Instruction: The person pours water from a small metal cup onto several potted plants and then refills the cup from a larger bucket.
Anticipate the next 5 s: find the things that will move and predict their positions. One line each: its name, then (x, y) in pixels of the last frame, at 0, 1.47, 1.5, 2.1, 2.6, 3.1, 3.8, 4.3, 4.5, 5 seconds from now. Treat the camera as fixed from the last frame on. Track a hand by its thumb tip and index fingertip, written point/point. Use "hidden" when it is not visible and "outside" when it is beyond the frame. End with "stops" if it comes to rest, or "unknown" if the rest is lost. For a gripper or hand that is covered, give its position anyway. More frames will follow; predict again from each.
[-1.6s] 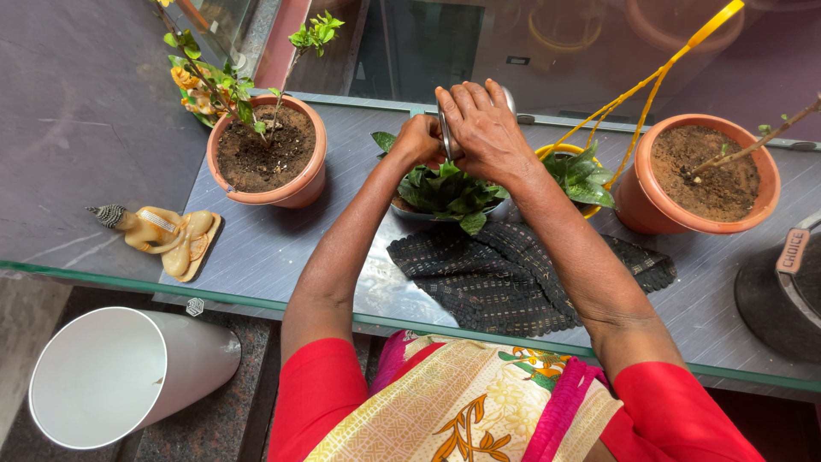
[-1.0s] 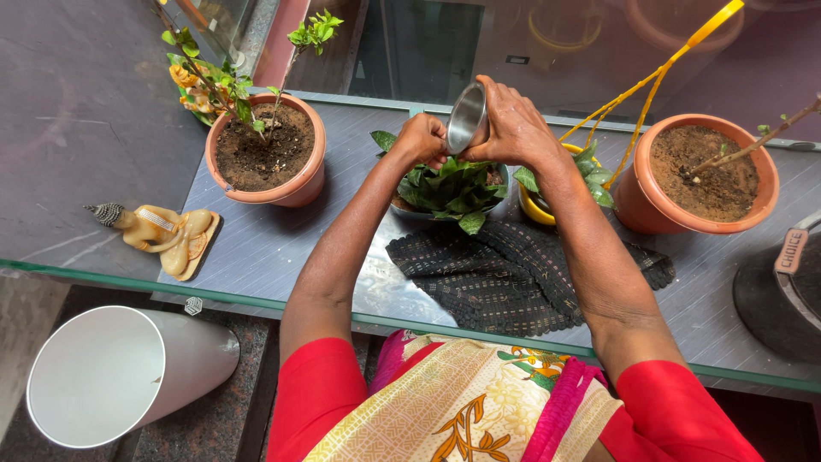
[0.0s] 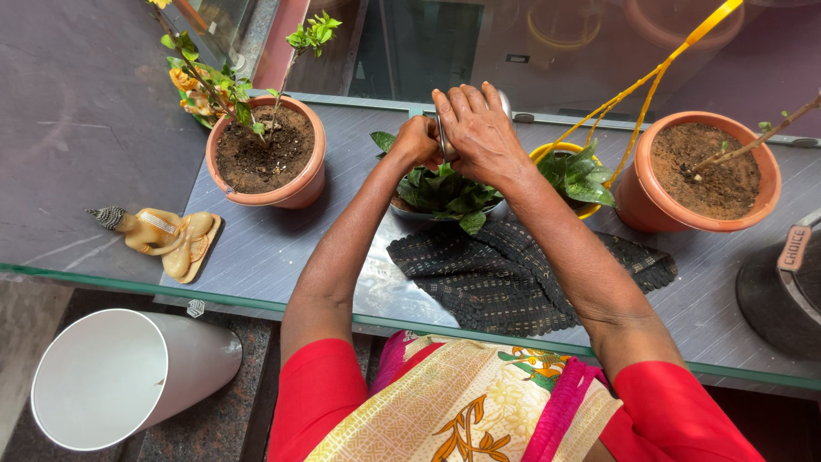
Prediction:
right hand: (459, 160)/(439, 92) (465, 162)/(472, 77) (464, 162)/(469, 76) (461, 162)/(443, 87) (460, 157)/(438, 91) (466, 162)/(476, 76) (466, 162)/(474, 77) (456, 159)/(448, 85) (464, 159)/(442, 88) (464, 159)/(465, 76)

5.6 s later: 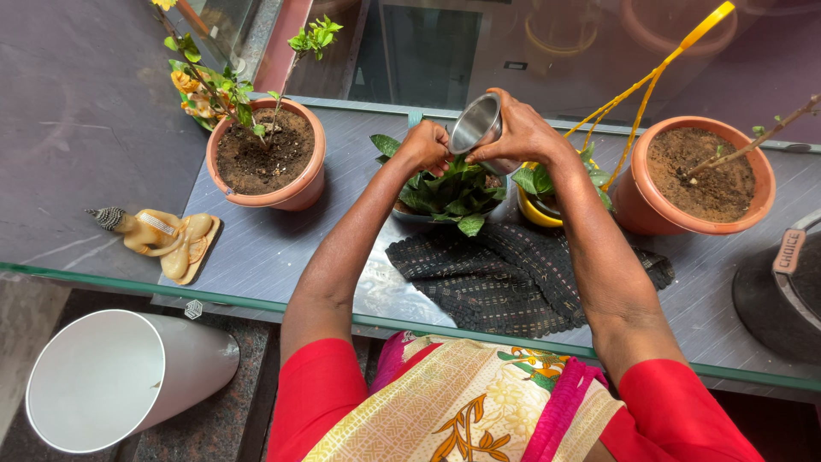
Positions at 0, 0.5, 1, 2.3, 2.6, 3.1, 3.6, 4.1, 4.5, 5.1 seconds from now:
small steel cup: (486, 133) (481, 130) (478, 127) (478, 137) (479, 137) (478, 136) (475, 135) (470, 126) (473, 128) (480, 129)
right hand: (472, 165)/(488, 90) (469, 163)/(475, 83) (467, 164)/(446, 92) (465, 174)/(472, 93) (466, 175)/(474, 93) (467, 174)/(474, 90) (464, 171)/(455, 94) (462, 156)/(434, 100) (462, 159)/(456, 81) (468, 168)/(481, 80)

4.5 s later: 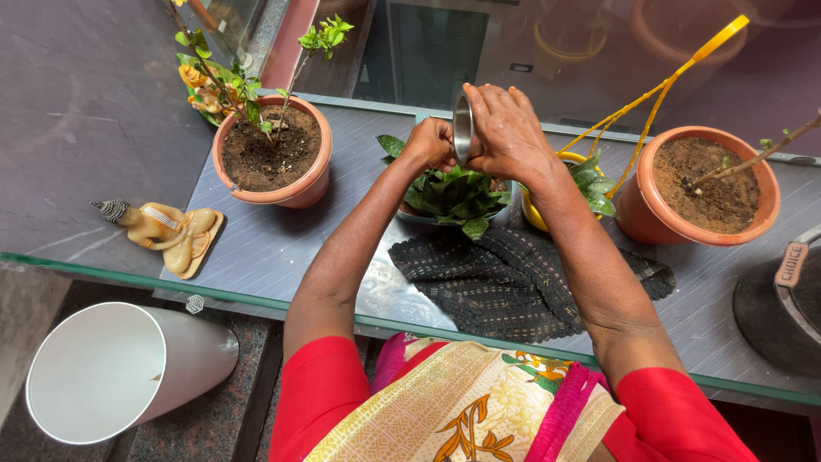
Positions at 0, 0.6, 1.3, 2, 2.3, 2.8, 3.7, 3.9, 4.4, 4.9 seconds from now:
right hand: (472, 162)/(469, 83) (477, 171)/(493, 83) (475, 162)/(462, 91) (470, 167)/(459, 90) (469, 180)/(464, 88) (476, 170)/(492, 82) (477, 164)/(473, 82) (474, 158)/(462, 86) (474, 164)/(454, 93) (477, 171)/(480, 79)

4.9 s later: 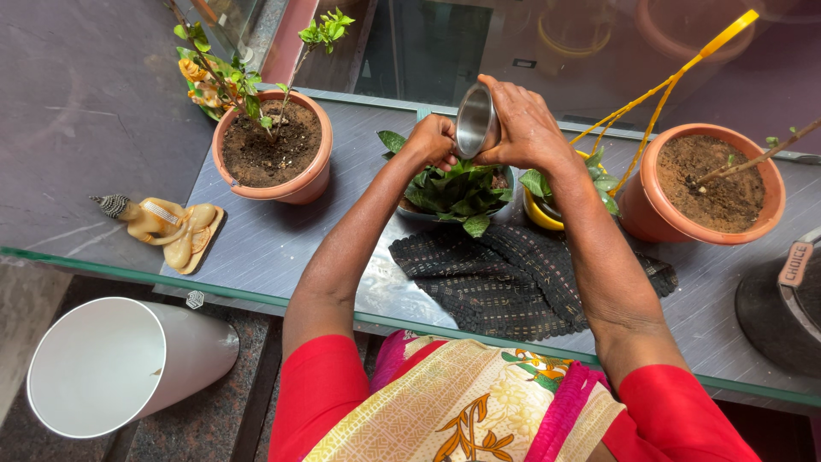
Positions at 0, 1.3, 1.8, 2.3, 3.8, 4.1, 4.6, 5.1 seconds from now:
right hand: (479, 168)/(483, 75) (475, 163)/(451, 91) (476, 163)/(452, 91) (476, 161)/(454, 89) (478, 162)/(453, 93) (477, 162)/(454, 91) (481, 170)/(488, 79) (481, 171)/(487, 80)

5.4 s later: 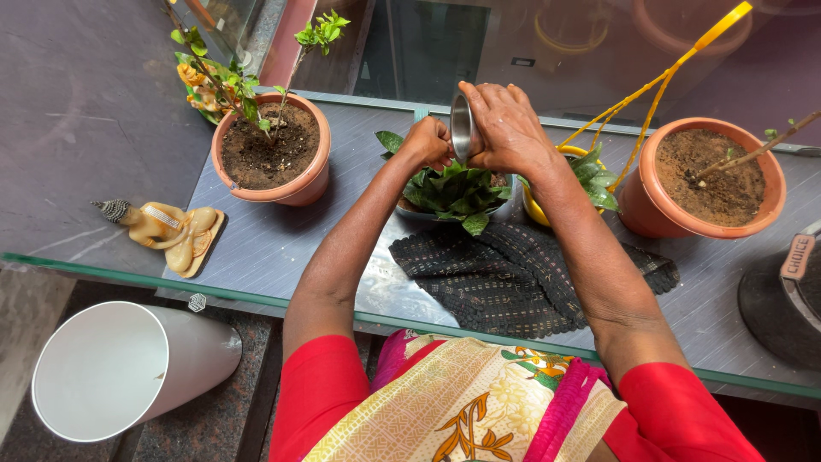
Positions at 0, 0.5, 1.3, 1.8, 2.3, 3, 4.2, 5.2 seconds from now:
right hand: (475, 159)/(465, 82) (472, 162)/(450, 91) (474, 166)/(485, 80) (475, 164)/(469, 84) (471, 163)/(455, 89) (474, 161)/(451, 92) (466, 158)/(443, 86) (465, 160)/(490, 90)

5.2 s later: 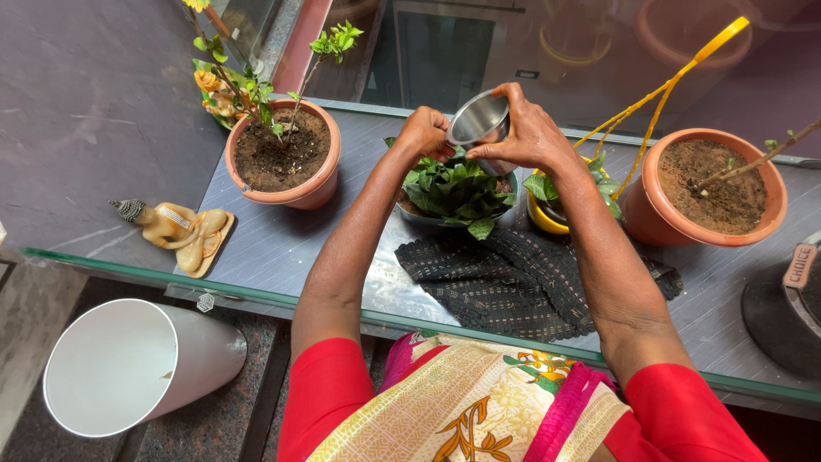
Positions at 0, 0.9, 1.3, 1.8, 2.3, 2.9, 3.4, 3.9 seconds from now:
small steel cup: (485, 130) (608, 167) (797, 246) outside outside hidden hidden hidden
left hand: (452, 139)/(456, 138) (568, 164)/(572, 159) (717, 230)/(760, 214) outside outside outside (790, 312)/(818, 296) (512, 264)/(514, 256)
right hand: (470, 162)/(496, 94) (611, 219)/(623, 170) (773, 301)/(807, 261) outside outside outside outside (611, 294)/(606, 268)

